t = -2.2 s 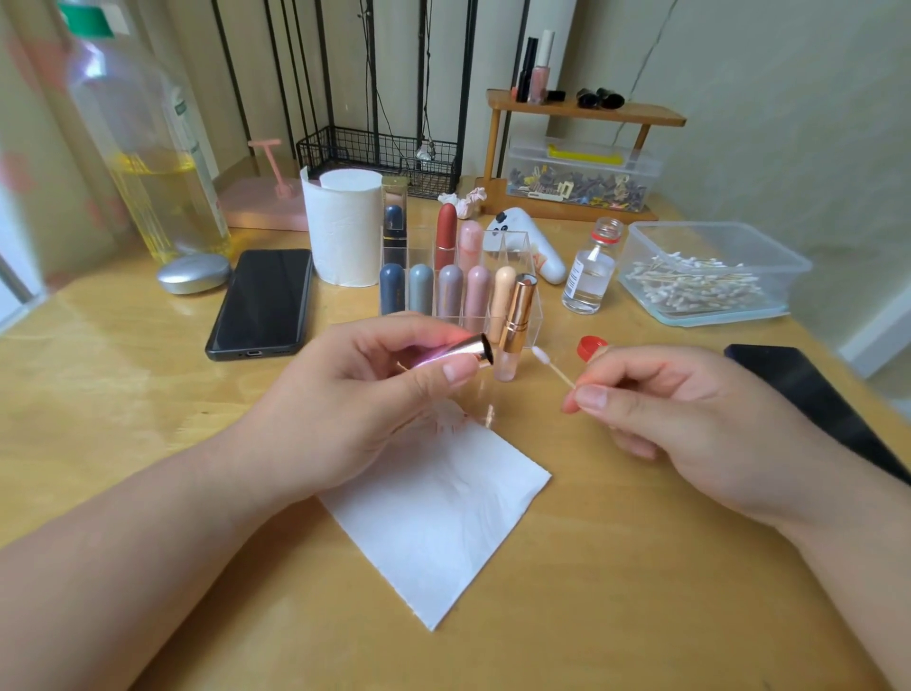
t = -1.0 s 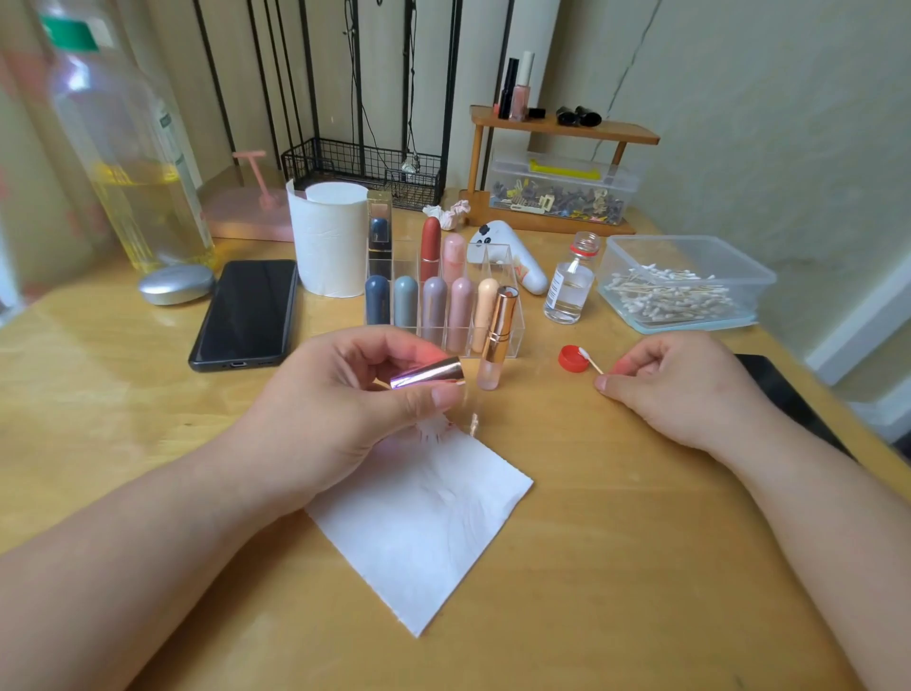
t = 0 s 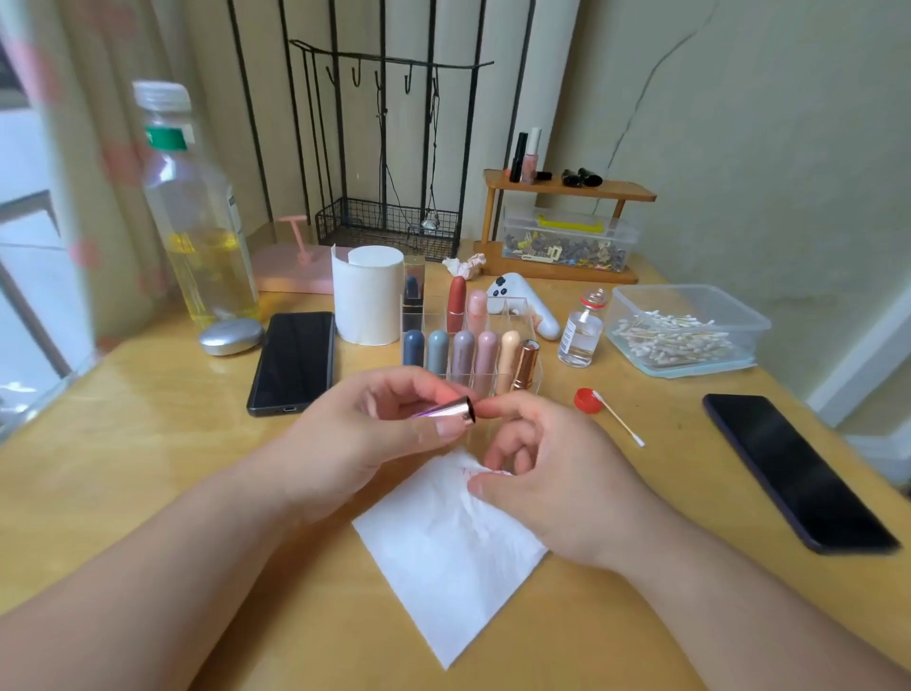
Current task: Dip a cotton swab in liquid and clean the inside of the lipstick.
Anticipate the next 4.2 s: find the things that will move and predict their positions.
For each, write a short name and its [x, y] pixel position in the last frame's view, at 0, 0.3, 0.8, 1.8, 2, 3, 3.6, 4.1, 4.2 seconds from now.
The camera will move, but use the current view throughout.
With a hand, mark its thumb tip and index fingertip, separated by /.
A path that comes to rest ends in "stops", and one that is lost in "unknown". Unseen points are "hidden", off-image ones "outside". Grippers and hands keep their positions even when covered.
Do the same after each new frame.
metallic pink lipstick cap: [446, 410] [458, 469] [466, 402] [475, 402] [465, 425] [452, 426] [461, 403] [473, 427] [482, 438]
white tissue sheet: [447, 549] [485, 543] [520, 471] [518, 467] [536, 468] [517, 478] [558, 501] [529, 503] [552, 511]
left hand: [461, 429]/[462, 414] [458, 492]/[480, 466] [491, 426]/[493, 393] [476, 413]/[487, 414] [468, 417]/[453, 461] [459, 372]/[419, 464] [468, 407]/[454, 428] [490, 397]/[461, 461] [493, 418]/[460, 457]
right hand: [468, 477]/[469, 407] [500, 459]/[498, 389] [526, 409]/[487, 372] [513, 411]/[485, 416] [499, 439]/[483, 455] [481, 444]/[511, 497] [503, 443]/[484, 459] [494, 436]/[465, 446] [496, 456]/[468, 458]

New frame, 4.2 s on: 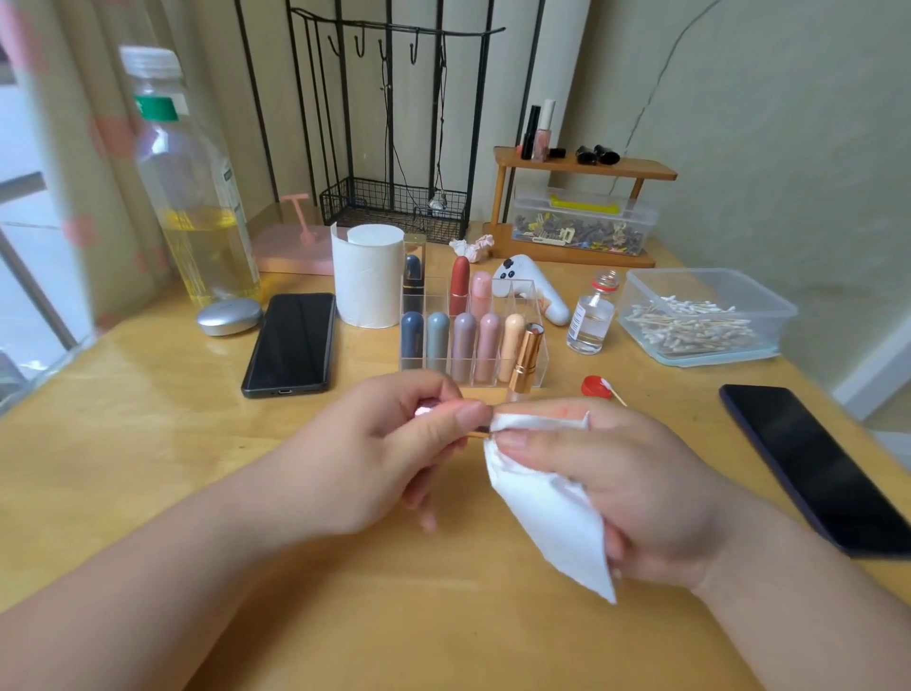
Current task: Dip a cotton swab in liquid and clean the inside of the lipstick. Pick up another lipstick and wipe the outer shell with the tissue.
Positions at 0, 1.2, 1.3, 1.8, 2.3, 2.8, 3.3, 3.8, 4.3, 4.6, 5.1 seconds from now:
metallic pink lipstick cap: [477, 426] [422, 383] [413, 377] [446, 411] [444, 415] [443, 410] [442, 403] [441, 395] stops
rose-gold lipstick with frosted pink base: [525, 365] [525, 365] [525, 365] [525, 365] [525, 365] [534, 353] [540, 349] [468, 330] [457, 337] [485, 360] [506, 383]
white tissue sheet: [548, 506] [613, 443] [601, 440] [665, 326] [583, 376] [576, 369] [582, 362] [534, 372] [529, 371] [560, 406] [556, 425]
left hand: [488, 405]/[453, 446] [450, 411]/[423, 386] [444, 406]/[416, 381] [458, 428]/[451, 377] [464, 433]/[446, 367] [538, 361]/[496, 306] [547, 363]/[522, 308] [494, 365]/[447, 329] [496, 386]/[480, 349] [494, 400]/[495, 369] [500, 407]/[516, 403]
right hand: [490, 445]/[462, 447] [545, 389]/[508, 375] [550, 374]/[507, 358] [654, 305]/[641, 280] [573, 368]/[574, 318] [563, 378]/[581, 307] [568, 372]/[584, 301] [538, 392]/[535, 306] [516, 437]/[496, 309] [626, 324]/[522, 338] [528, 377]/[517, 365]

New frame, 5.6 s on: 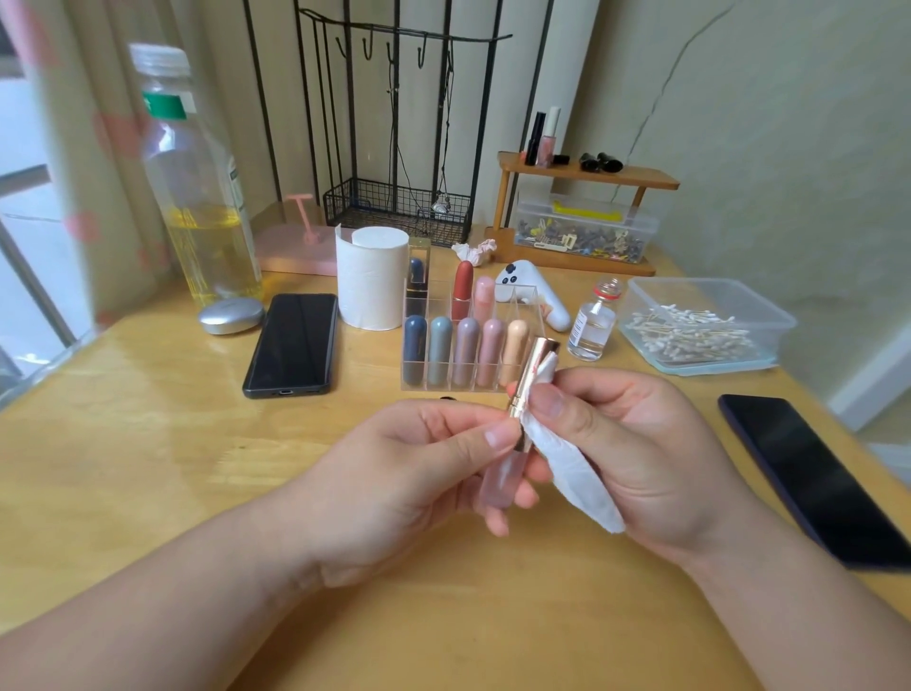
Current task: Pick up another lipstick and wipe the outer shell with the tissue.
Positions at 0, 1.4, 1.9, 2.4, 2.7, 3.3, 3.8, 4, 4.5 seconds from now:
rose-gold lipstick with frosted pink base: [522, 410] [521, 415] [521, 410] [526, 408] [524, 409] [517, 393] [517, 395] [520, 401] [534, 426]
white tissue sheet: [572, 467] [593, 509] [597, 506] [600, 503] [598, 506] [582, 468] [561, 451] [567, 454] [515, 404]
left hand: [512, 421]/[542, 470] [540, 452]/[537, 491] [560, 478]/[527, 491] [548, 477]/[497, 484] [545, 466]/[517, 490] [519, 426]/[513, 491] [517, 426]/[544, 475] [518, 430]/[546, 478] [539, 451]/[573, 510]

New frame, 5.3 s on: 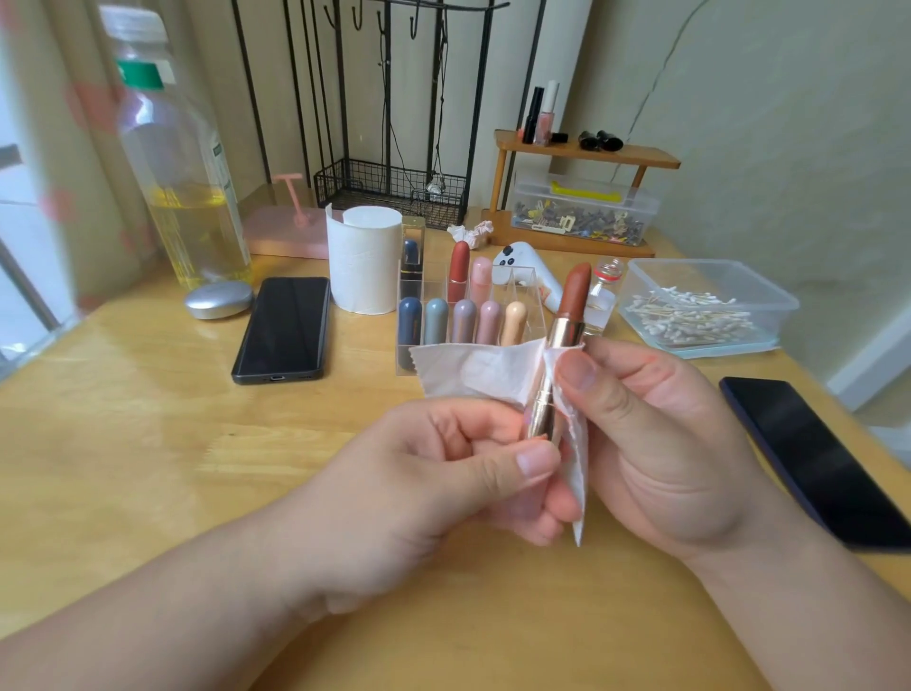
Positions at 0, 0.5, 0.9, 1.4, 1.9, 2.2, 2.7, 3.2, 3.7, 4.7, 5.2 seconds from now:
rose-gold lipstick with frosted pink base: [545, 402] [550, 402] [537, 411] [542, 411] [541, 418] [541, 428] [529, 438] [533, 439] [539, 442] [534, 418] [535, 424]
white tissue sheet: [512, 376] [508, 374] [509, 370] [512, 369] [511, 369] [512, 374] [512, 391] [510, 391] [509, 391] [498, 384] [500, 402]
left hand: [561, 449]/[570, 481] [557, 448]/[584, 479] [565, 516]/[514, 476] [561, 483]/[547, 465] [551, 485]/[547, 467] [559, 472]/[550, 472] [574, 498]/[519, 463] [579, 509]/[517, 466] [573, 483]/[520, 483] [553, 435]/[574, 500] [566, 465]/[570, 475]
right hand: [560, 358]/[514, 398] [568, 350]/[517, 387] [564, 361]/[514, 381] [577, 368]/[534, 399] [567, 367]/[526, 397] [559, 367]/[525, 393] [551, 374]/[510, 395] [559, 371]/[520, 418] [570, 362]/[523, 418] [555, 366]/[487, 384] [575, 364]/[496, 359]

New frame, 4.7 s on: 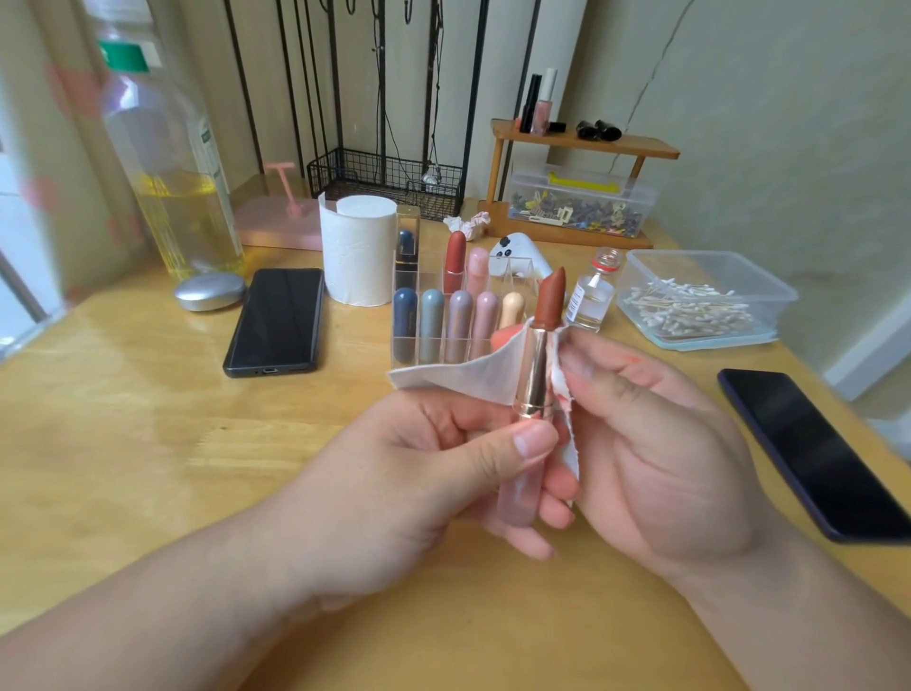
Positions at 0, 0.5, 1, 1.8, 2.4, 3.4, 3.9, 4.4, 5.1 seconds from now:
rose-gold lipstick with frosted pink base: [532, 409] [533, 416] [546, 415] [548, 419] [545, 421] [523, 391] [469, 319] [501, 357] [502, 380]
white tissue sheet: [495, 375] [497, 393] [510, 390] [508, 381] [509, 381] [482, 358] [554, 400] [605, 430] [571, 485]
left hand: [552, 427]/[573, 493] [565, 457]/[569, 467] [567, 461]/[568, 462] [583, 458]/[568, 491] [582, 480]/[568, 482] [570, 460]/[526, 434] [481, 357]/[492, 373] [517, 384]/[512, 427] [550, 434]/[496, 422]
right hand: [554, 356]/[484, 375] [575, 354]/[493, 349] [583, 352]/[508, 343] [581, 339]/[500, 344] [569, 344]/[484, 350] [552, 349]/[521, 407] unknown

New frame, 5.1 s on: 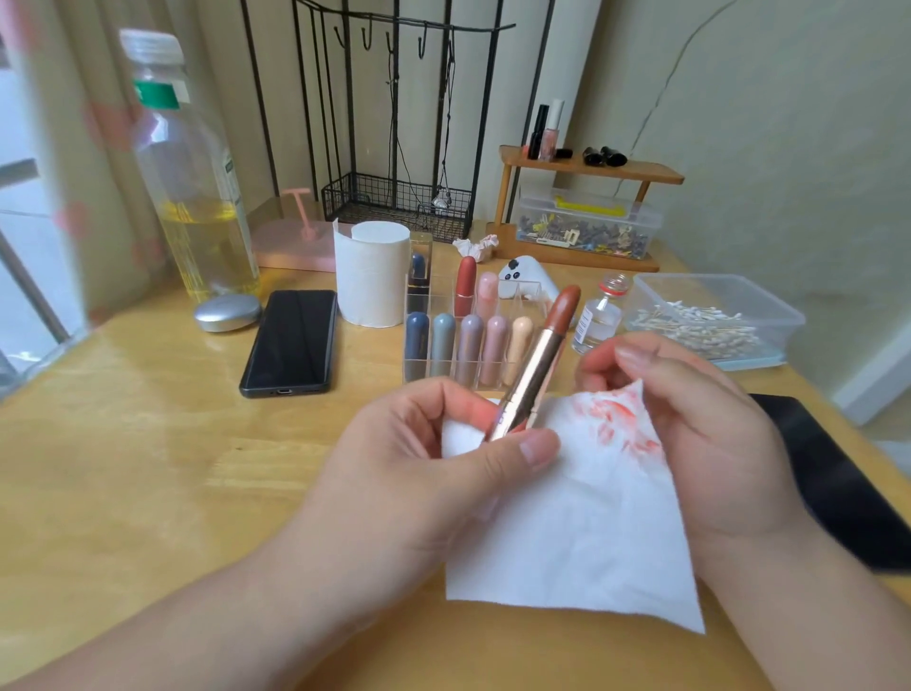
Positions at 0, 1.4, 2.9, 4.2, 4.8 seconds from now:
metallic pink lipstick cap: hidden [453, 405] [450, 413] [494, 397] [508, 377]
rose-gold lipstick with frosted pink base: [515, 409] [541, 423] [395, 400] [455, 411] [452, 402]
white tissue sheet: [584, 513] [563, 549] [394, 510] [487, 498] [487, 498]
left hand: [563, 463]/[509, 449] [562, 461]/[550, 485] [405, 412]/[394, 431] [484, 410]/[468, 431] [493, 401]/[496, 409]
right hand: [624, 363]/[599, 375] [549, 402]/[534, 426] [454, 463]/[440, 397] [512, 379]/[500, 370] [486, 378]/[506, 338]

